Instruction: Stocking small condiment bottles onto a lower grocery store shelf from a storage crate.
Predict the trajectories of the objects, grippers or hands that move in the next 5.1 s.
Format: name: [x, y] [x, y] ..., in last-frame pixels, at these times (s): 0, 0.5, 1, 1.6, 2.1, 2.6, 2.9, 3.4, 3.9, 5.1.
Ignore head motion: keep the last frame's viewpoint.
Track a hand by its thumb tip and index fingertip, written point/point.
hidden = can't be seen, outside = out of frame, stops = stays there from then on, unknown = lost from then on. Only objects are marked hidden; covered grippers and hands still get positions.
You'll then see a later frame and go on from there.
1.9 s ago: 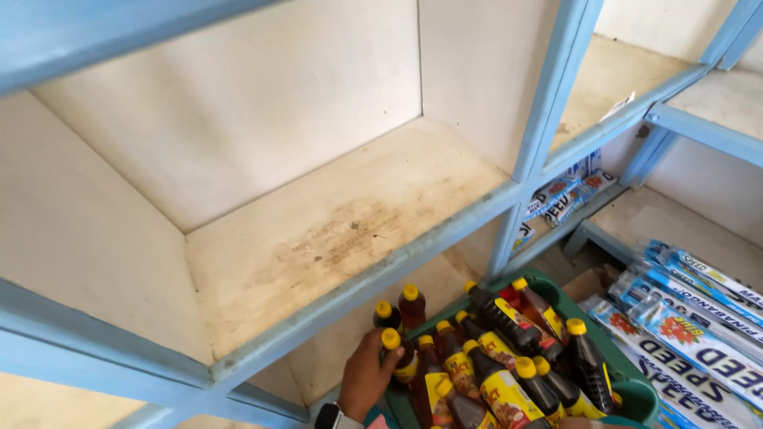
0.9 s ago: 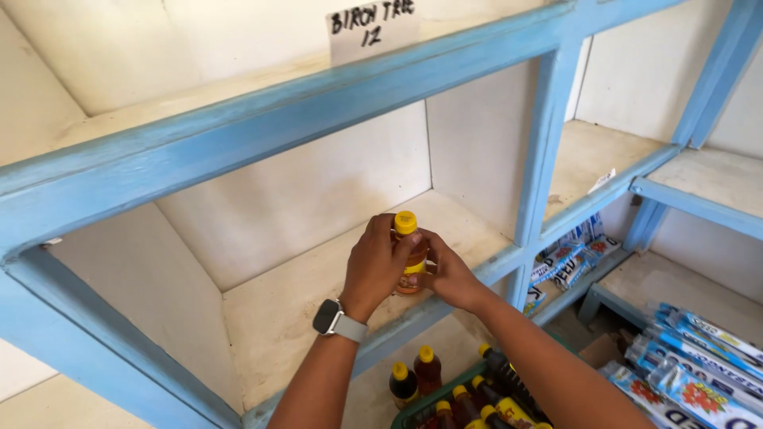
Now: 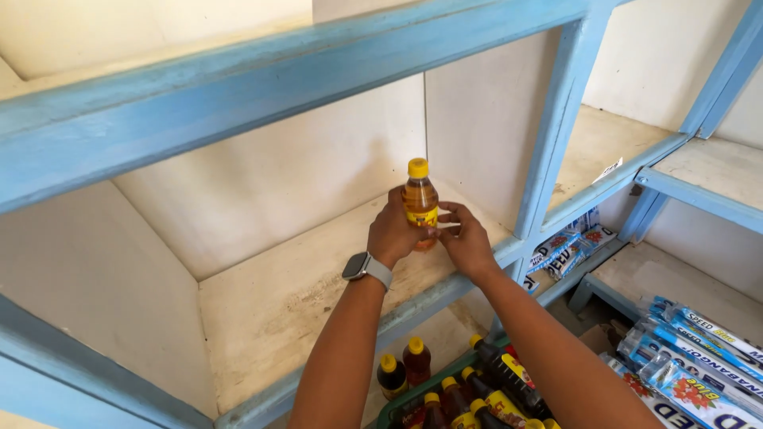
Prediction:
amber sauce bottle with yellow cap: [420, 207] [422, 188] [421, 171] [419, 159] [417, 152] [418, 154] [420, 151] [417, 149] [421, 157] [421, 157]
left hand: [437, 233]/[409, 191] [437, 223]/[411, 194] [440, 201]/[408, 183] [424, 185]/[404, 172] [432, 186]/[402, 163] [424, 190]/[414, 188] [421, 194]/[413, 182] [413, 176]/[406, 167] [488, 226]/[484, 218] [435, 375]/[432, 366]
right hand: [431, 233]/[440, 204] [439, 227]/[440, 195] [429, 232]/[439, 184] [425, 233]/[430, 185] [426, 235]/[431, 189] [424, 228]/[425, 198] [427, 224]/[426, 202] [434, 220]/[431, 205] [472, 319]/[467, 297] outside

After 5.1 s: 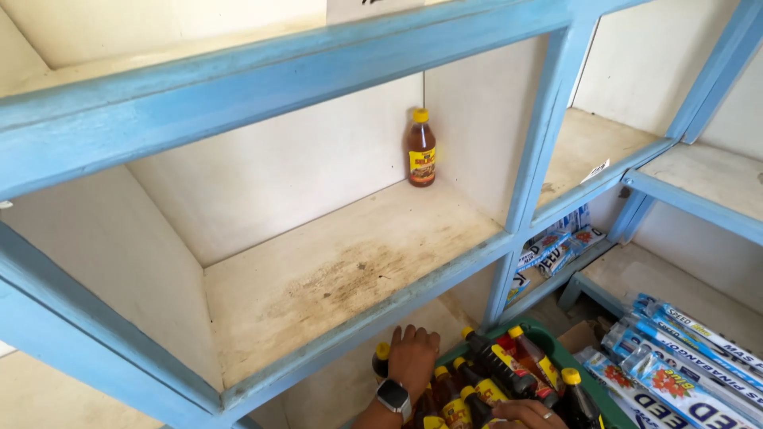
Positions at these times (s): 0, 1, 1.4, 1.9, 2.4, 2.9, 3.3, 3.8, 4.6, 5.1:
amber sauce bottle with yellow cap: hidden [423, 230] [414, 217] [419, 207] [434, 182] [440, 163] [444, 157] [447, 151] stops
left hand: [431, 349]/[428, 341] [407, 277]/[399, 219] [418, 254]/[394, 215] [428, 242]/[403, 212] [446, 210]/[419, 194] [446, 188]/[419, 170] [436, 193]/[423, 174] [446, 198]/[433, 169] [438, 182]/[422, 145] [441, 188]/[420, 156]
right hand: outside/[490, 416] [412, 255]/[427, 209] [412, 245]/[430, 199] [426, 237]/[435, 196] [456, 226]/[455, 182] [456, 221]/[456, 176] [452, 214]/[454, 175] [451, 207]/[450, 174] [450, 204]/[460, 168] [451, 199]/[459, 169]

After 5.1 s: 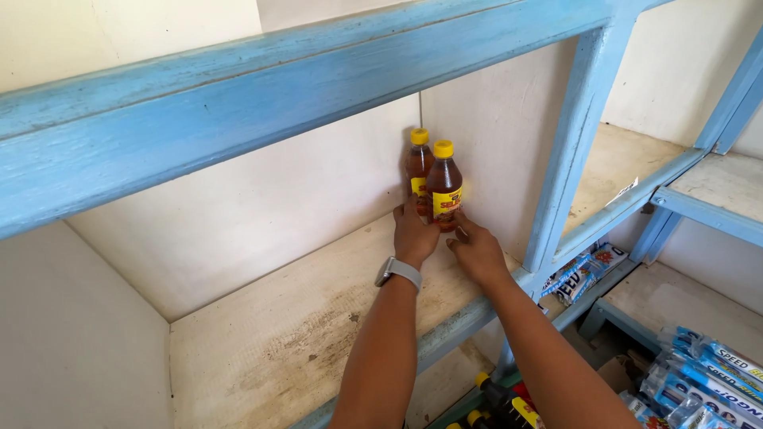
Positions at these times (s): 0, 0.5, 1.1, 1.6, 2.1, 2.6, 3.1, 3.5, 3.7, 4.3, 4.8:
amber sauce bottle with yellow cap: hidden hidden hidden hidden outside outside outside hidden hidden [441, 367] [450, 295]
left hand: [438, 229]/[413, 194] [446, 224]/[425, 198] [438, 228]/[424, 194] [434, 230]/[410, 218] [442, 300]/[424, 274] outside outside outside outside/[500, 427] [450, 316]/[418, 255] [450, 298]/[418, 267]
right hand: [449, 244]/[457, 208] [449, 245]/[453, 213] [446, 246]/[456, 210] [466, 235]/[480, 197] [478, 338]/[467, 307] outside outside outside outside/[506, 390] [442, 315]/[449, 265] [446, 293]/[464, 242]

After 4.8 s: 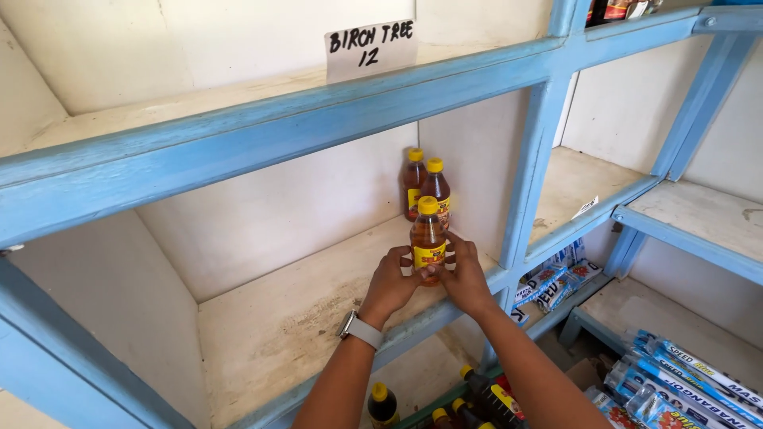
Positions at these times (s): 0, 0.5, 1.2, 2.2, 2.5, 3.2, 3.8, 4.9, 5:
amber sauce bottle with yellow cap: [428, 241] [448, 219] [456, 204] [451, 204] [450, 204] [451, 204] [474, 213] stops
amber sauce bottle with yellow cap: [446, 428] [446, 428] [446, 428] [446, 428] [446, 428] [446, 428] [446, 428] outside outside
left hand: [433, 270]/[408, 249] [445, 254]/[426, 229] [447, 251]/[436, 218] [447, 256]/[436, 218] [447, 256]/[437, 217] [447, 257]/[440, 216] [468, 287]/[477, 276] outside outside/[454, 423]
right hand: [430, 268]/[445, 229] [450, 253]/[461, 221] [451, 249]/[466, 214] [449, 250]/[465, 215] [448, 250]/[465, 214] [451, 249]/[468, 213] [514, 354]/[503, 329] outside outside

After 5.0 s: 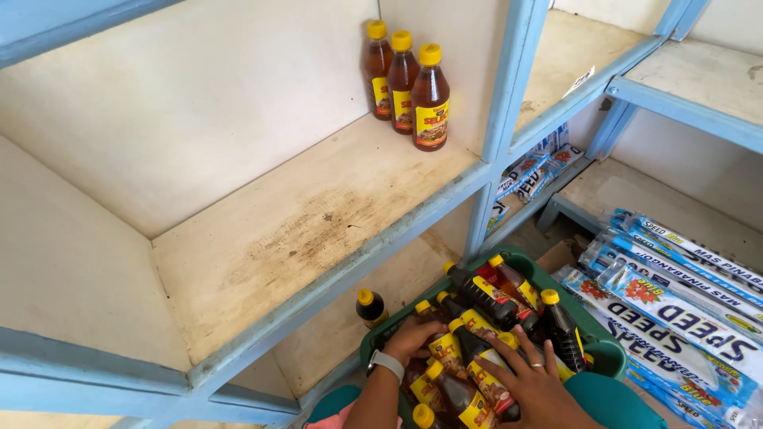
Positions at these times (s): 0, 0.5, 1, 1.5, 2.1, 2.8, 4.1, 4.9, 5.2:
amber sauce bottle with yellow cap: [444, 346] [416, 327] [435, 304] [378, 187] [401, 166] [440, 140] [464, 121] stops
left hand: [445, 325]/[435, 318] [430, 332]/[414, 302] [448, 320]/[424, 286] [374, 215]/[354, 183] [401, 208]/[382, 181] [429, 196]/[429, 180] [453, 208]/[455, 166] [435, 296]/[441, 287] [428, 420]/[426, 380]
right hand: [493, 428]/[478, 361] [488, 396]/[465, 352] [431, 307]/[428, 256] [379, 215]/[384, 164] [414, 196]/[418, 159] [454, 199]/[458, 152] [459, 198]/[467, 149] [472, 307]/[465, 277] [468, 392]/[450, 368]

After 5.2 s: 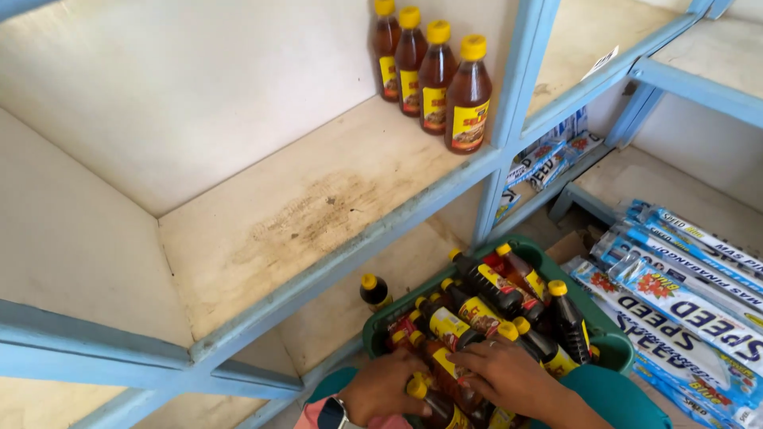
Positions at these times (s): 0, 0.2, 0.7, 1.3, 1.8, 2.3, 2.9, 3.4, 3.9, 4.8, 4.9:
amber sauce bottle with yellow cap: [446, 366] [446, 366] [450, 362] [412, 235] [389, 140] [387, 141] [381, 99] [371, 87] [373, 72] stops
left hand: [426, 406]/[426, 367] [433, 392]/[433, 365] [434, 335]/[421, 332] [426, 230]/[427, 193] [384, 166]/[365, 109] [406, 180]/[375, 145] [395, 130]/[365, 113] [384, 120]/[357, 101] [383, 107]/[357, 84] [383, 106]/[357, 88] [382, 107]/[357, 91]
right hand: [467, 381]/[451, 357] [469, 392]/[459, 370] [463, 400]/[475, 363] [405, 268]/[411, 193] [379, 178]/[399, 135] [392, 195]/[397, 142] [392, 171]/[400, 120] [398, 167]/[386, 114] [394, 157]/[388, 98] [387, 156]/[388, 110] [387, 157]/[388, 112]

